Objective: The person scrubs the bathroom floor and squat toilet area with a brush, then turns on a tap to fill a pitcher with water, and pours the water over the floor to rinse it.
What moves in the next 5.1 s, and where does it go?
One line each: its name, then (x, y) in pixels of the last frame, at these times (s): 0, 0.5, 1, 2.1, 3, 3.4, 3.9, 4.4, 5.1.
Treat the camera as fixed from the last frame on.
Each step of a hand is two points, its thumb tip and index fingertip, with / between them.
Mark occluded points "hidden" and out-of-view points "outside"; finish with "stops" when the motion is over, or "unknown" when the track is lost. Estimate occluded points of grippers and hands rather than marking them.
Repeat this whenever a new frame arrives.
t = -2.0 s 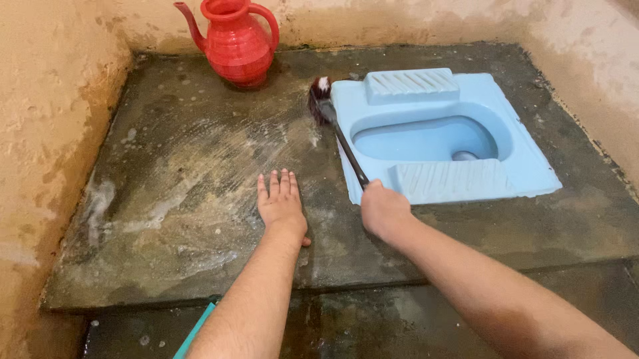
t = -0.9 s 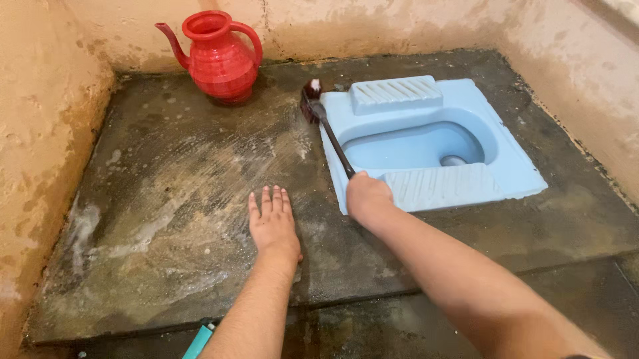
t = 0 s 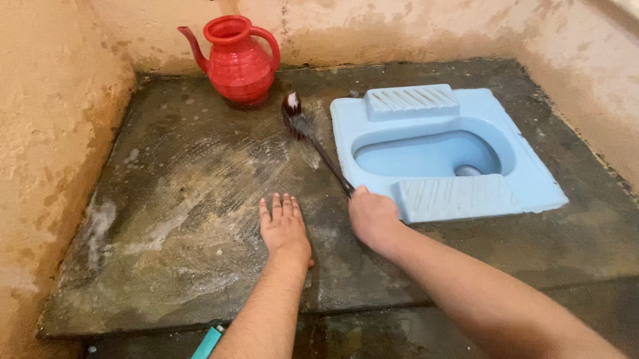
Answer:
dark long-handled toilet brush: (327, 162) (326, 192) (312, 167) (269, 159) (325, 150) (353, 201) (357, 164) (367, 171) (381, 211)
left hand: (309, 268)/(292, 197) (308, 267)/(290, 199) (301, 258)/(293, 199) (305, 263)/(286, 203) (308, 259)/(289, 202) (312, 267)/(290, 203) (309, 265)/(291, 202) (307, 267)/(293, 202) (316, 269)/(293, 201)
right hand: (362, 208)/(366, 202) (371, 241)/(374, 236) (352, 213)/(353, 201) (305, 195)/(309, 187) (351, 193)/(354, 186) (410, 255)/(412, 248) (386, 217)/(391, 209) (397, 225)/(403, 217) (434, 289)/(433, 272)

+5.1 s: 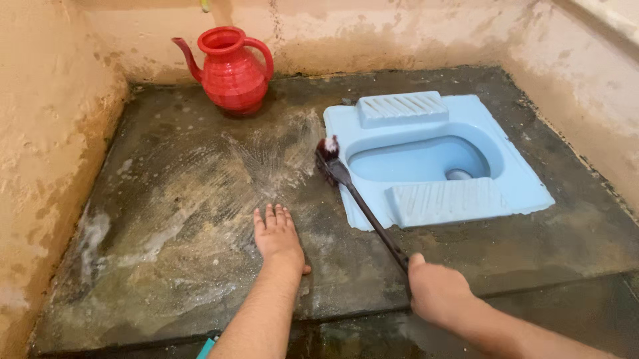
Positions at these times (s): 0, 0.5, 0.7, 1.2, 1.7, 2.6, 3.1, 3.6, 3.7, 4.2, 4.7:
dark long-handled toilet brush: (370, 216) (339, 176) (352, 227) (332, 184) (319, 196) (319, 191) (323, 166) (322, 215) (332, 220) (331, 153) (340, 214)
right hand: (423, 292)/(422, 275) (375, 232)/(378, 220) (403, 297)/(408, 289) (370, 236)/(372, 231) (359, 259)/(361, 243) (363, 253)/(363, 237) (360, 211)/(361, 199) (382, 271)/(376, 253) (398, 279)/(393, 263) (354, 199)/(358, 190) (404, 261)/(404, 256)

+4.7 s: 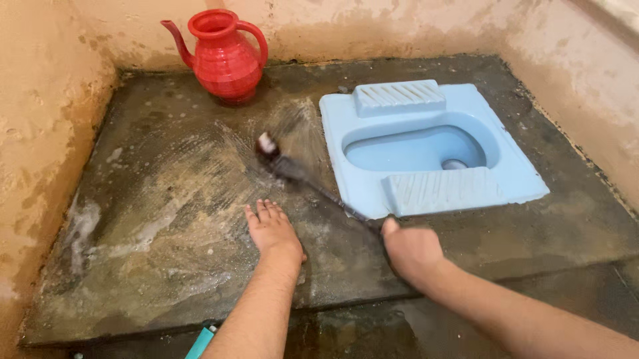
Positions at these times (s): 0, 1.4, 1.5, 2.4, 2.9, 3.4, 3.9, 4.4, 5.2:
dark long-handled toilet brush: (332, 199) (325, 152) (322, 173) (306, 180) (295, 177) (284, 192) (256, 194) (273, 195) (295, 161)
right hand: (396, 245)/(396, 239) (351, 209)/(354, 202) (359, 236)/(361, 224) (349, 241)/(350, 224) (346, 224)/(345, 210) (347, 238)/(342, 220) (318, 226)/(316, 214) (342, 221)/(338, 210) (333, 216)/(336, 199)

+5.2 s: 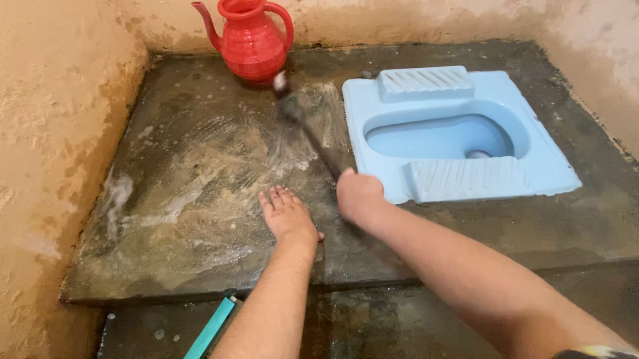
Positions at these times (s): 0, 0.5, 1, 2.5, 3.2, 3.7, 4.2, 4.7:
dark long-handled toilet brush: (316, 146) (358, 162) (336, 148) (332, 181) (333, 174) (373, 179) (394, 187) (403, 205)
left hand: (323, 238)/(289, 189) (323, 241)/(294, 196) (325, 242)/(299, 206) (323, 242)/(295, 199) (327, 243)/(294, 196) (324, 242)/(297, 197) (325, 241)/(293, 193) (298, 218)/(266, 188)
right hand: (352, 201)/(356, 184) (409, 215)/(413, 208) (372, 201)/(375, 189) (365, 220)/(367, 187) (354, 183)/(382, 207) (382, 194)/(407, 214) (401, 203)/(427, 223) (416, 215)/(446, 230)

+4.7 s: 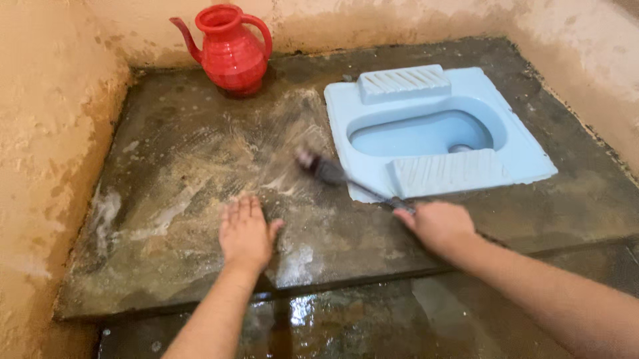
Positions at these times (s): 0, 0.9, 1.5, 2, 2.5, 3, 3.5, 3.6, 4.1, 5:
dark long-handled toilet brush: (384, 200) (370, 209) (382, 176) (346, 216) (334, 223) (311, 197) (327, 155) (298, 172) (252, 208) (240, 226)
left hand: (284, 220)/(251, 192) (238, 223)/(212, 203) (238, 226)/(210, 203) (240, 228)/(204, 207) (234, 225)/(197, 208) (236, 231)/(197, 212) (234, 229)/(195, 213) (236, 227)/(198, 210) (224, 205)/(236, 216) (249, 237)/(251, 227)
right hand: (397, 209)/(426, 222) (383, 224)/(418, 235) (385, 188)/(417, 197) (360, 226)/(398, 232) (348, 232)/(385, 242) (322, 211)/(351, 229) (334, 176)/(343, 180) (309, 211)/(310, 206) (230, 223)/(224, 220) (219, 242)/(222, 242)

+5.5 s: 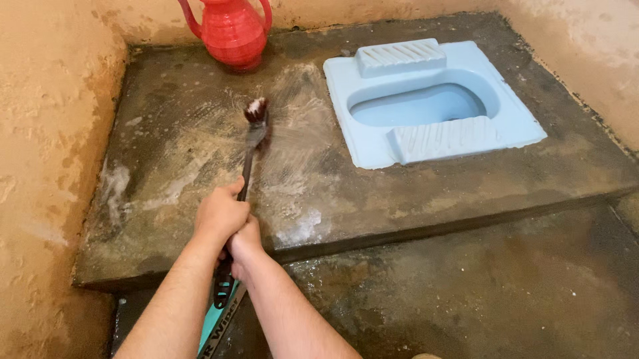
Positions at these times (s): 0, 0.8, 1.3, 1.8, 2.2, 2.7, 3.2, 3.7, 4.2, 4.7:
dark long-handled toilet brush: (243, 194) (278, 204) (238, 206) (238, 200) (289, 194) (298, 196) (199, 205) (258, 189) (255, 161) (214, 185)
left hand: (242, 207)/(240, 178) (267, 228)/(280, 200) (242, 219)/(242, 190) (240, 207)/(236, 196) (284, 210)/(288, 189) (284, 206)/(291, 192) (226, 220)/(208, 217) (256, 195)/(257, 192) (162, 210)/(145, 196) (164, 215)/(142, 190)
right hand: (237, 205)/(221, 216) (247, 222)/(233, 223) (230, 225)/(214, 233) (234, 213)/(220, 225) (261, 202)/(245, 210) (264, 206)/(249, 217) (205, 225)/(196, 245) (249, 197)/(236, 213) (256, 160)/(245, 176) (212, 185)/(214, 210)

